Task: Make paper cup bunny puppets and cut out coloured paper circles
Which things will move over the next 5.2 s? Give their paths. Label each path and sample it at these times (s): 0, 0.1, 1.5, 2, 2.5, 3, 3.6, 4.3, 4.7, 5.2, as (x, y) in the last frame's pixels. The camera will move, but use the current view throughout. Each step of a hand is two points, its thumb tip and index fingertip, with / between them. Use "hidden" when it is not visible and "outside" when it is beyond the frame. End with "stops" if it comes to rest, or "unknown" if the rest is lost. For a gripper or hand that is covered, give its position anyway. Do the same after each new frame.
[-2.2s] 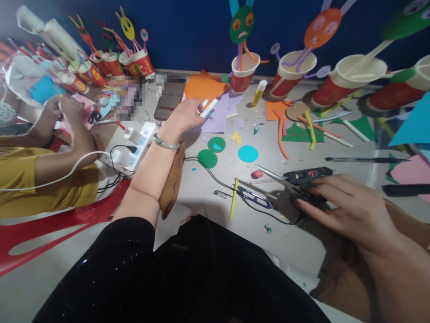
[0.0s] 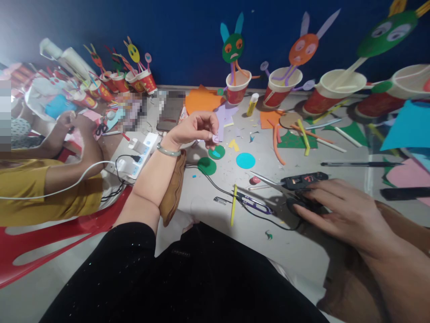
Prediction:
black-handled scissors: (286, 191) (286, 191) (285, 191) (286, 191) (285, 190) (285, 190) (286, 191) (287, 191) (278, 195) (279, 197)
small lilac paper cutout: (216, 139) (216, 141) hidden hidden (204, 156) (204, 156) (205, 155) hidden hidden hidden
small blue paper scrap: (216, 154) (216, 154) (216, 154) (216, 154) (216, 154) (216, 154) (216, 154) (210, 153) (206, 152) hidden
left hand: (220, 139)/(212, 132) (219, 143)/(210, 135) (204, 128)/(208, 125) (207, 132)/(209, 131) (198, 151)/(200, 151) (195, 145)/(201, 146) (202, 154)/(202, 153) (210, 151)/(210, 152) (205, 145)/(208, 145) (238, 153)/(239, 153)
right hand: (293, 197)/(304, 202) (292, 198)/(303, 202) (293, 197)/(302, 201) (292, 197)/(301, 200) (291, 198)/(300, 203) (292, 198)/(302, 202) (292, 198)/(303, 202) (290, 199)/(301, 202) (286, 201)/(296, 204) (282, 204)/(294, 205)

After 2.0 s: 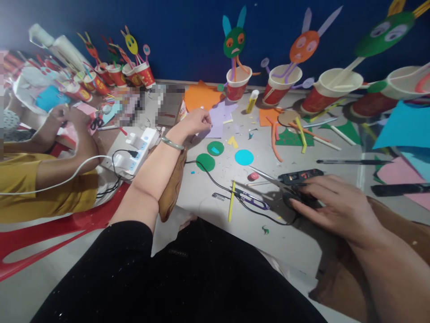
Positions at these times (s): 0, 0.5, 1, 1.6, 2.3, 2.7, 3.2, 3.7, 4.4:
black-handled scissors: (284, 187) (279, 183) (278, 183) (279, 185) (282, 184) (280, 190) (285, 196) (266, 227) (268, 232)
small blue paper scrap: (216, 150) (216, 150) (216, 150) (216, 150) (209, 149) (205, 148) hidden hidden hidden
left hand: (206, 128)/(208, 127) (197, 147)/(199, 147) (194, 141)/(200, 142) (201, 150)/(201, 149) (209, 147)/(209, 148) (204, 141)/(207, 141) (237, 149)/(237, 149) unknown
right hand: (289, 192)/(298, 196) (289, 194)/(297, 198) (289, 193)/(299, 197) (289, 193)/(300, 198) (287, 194)/(298, 198) (283, 197)/(293, 199) (280, 200)/(290, 201) (278, 224)/(297, 234) (284, 232)/(298, 243)

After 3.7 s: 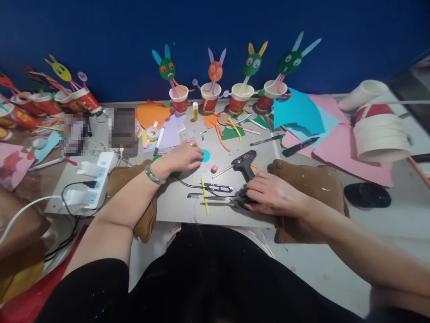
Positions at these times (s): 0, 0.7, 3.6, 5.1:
black-handled scissors: (232, 203) (239, 207) (245, 209) (245, 209)
small orange paper square: (211, 121) (211, 121) (211, 121) (223, 131)
right hand: (241, 199)/(255, 201) (248, 205)/(259, 209) (233, 156)/(230, 153) (225, 134)/(224, 137)

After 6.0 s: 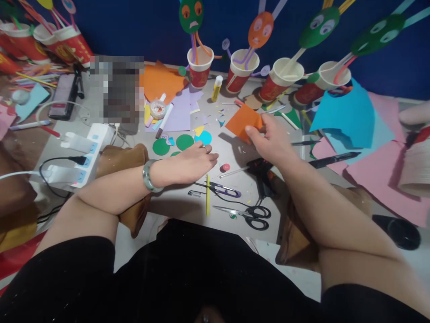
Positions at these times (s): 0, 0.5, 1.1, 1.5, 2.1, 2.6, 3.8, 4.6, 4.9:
small orange paper square: (244, 124) (224, 149) stops
small red cap: (225, 168) (225, 168) (229, 163) (231, 152) (222, 151) (225, 157) (219, 153) stops
thin black pen: (301, 144) (301, 144) (301, 144) (301, 144) (301, 144) (301, 144) (301, 144) (301, 144) (292, 145)
left hand: (200, 162)/(204, 169) (201, 154)/(200, 161) (205, 162)/(213, 163) (205, 163)/(214, 164) (214, 145)/(215, 149) (210, 156)/(204, 161) (199, 152)/(207, 160) (201, 152)/(209, 157) (203, 146)/(202, 152)
right hand: (240, 130)/(244, 130) (238, 152)/(228, 155) (228, 165)/(228, 168) (228, 154)/(224, 154) (225, 154)/(218, 151) (228, 156)/(227, 157) (219, 154)/(216, 154) (310, 138)/(308, 137) (304, 141)/(299, 145)

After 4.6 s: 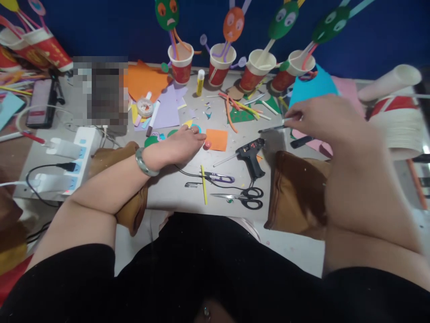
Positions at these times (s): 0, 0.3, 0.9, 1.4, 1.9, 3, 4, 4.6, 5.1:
thin black pen: (276, 127) (274, 128) (226, 130) (216, 132) (217, 131) (217, 133) hidden (217, 133) (217, 133)
left hand: (192, 145)/(200, 150) (194, 140)/(194, 145) (199, 142)/(200, 143) (195, 147)/(194, 152) (189, 146)/(185, 156) (198, 145)/(198, 150) (186, 138)/(191, 144) (198, 145)/(202, 150) (197, 147)/(202, 151)
right hand: (288, 121)/(286, 120) (283, 125)/(280, 129) (213, 136)/(210, 135) (208, 146)/(207, 147) (207, 146)/(207, 146) (204, 147)/(210, 146) unknown

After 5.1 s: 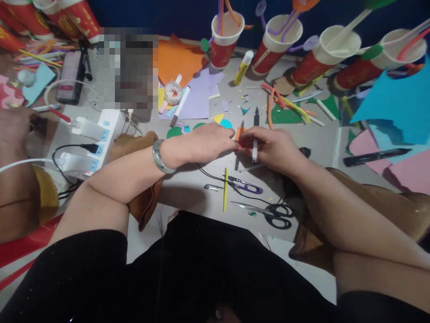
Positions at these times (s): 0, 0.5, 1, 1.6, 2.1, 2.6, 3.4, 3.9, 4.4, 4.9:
thin black pen: (255, 135) (255, 135) (289, 124) (275, 113) (253, 113) (261, 117) (275, 124) (279, 137) (276, 151) (268, 164)
left hand: (224, 146)/(228, 151) (224, 146)/(230, 149) (222, 146)/(235, 147) (212, 151)/(236, 147) (209, 155)/(237, 146) (209, 156)/(237, 147) (209, 155)/(236, 146) (210, 154)/(236, 145) (215, 154)/(238, 145) (213, 153)/(237, 146)
right hand: (236, 147)/(237, 145) (235, 147)/(236, 144) (259, 122)/(249, 122) (247, 123)/(247, 129) (236, 131)/(238, 134) unknown

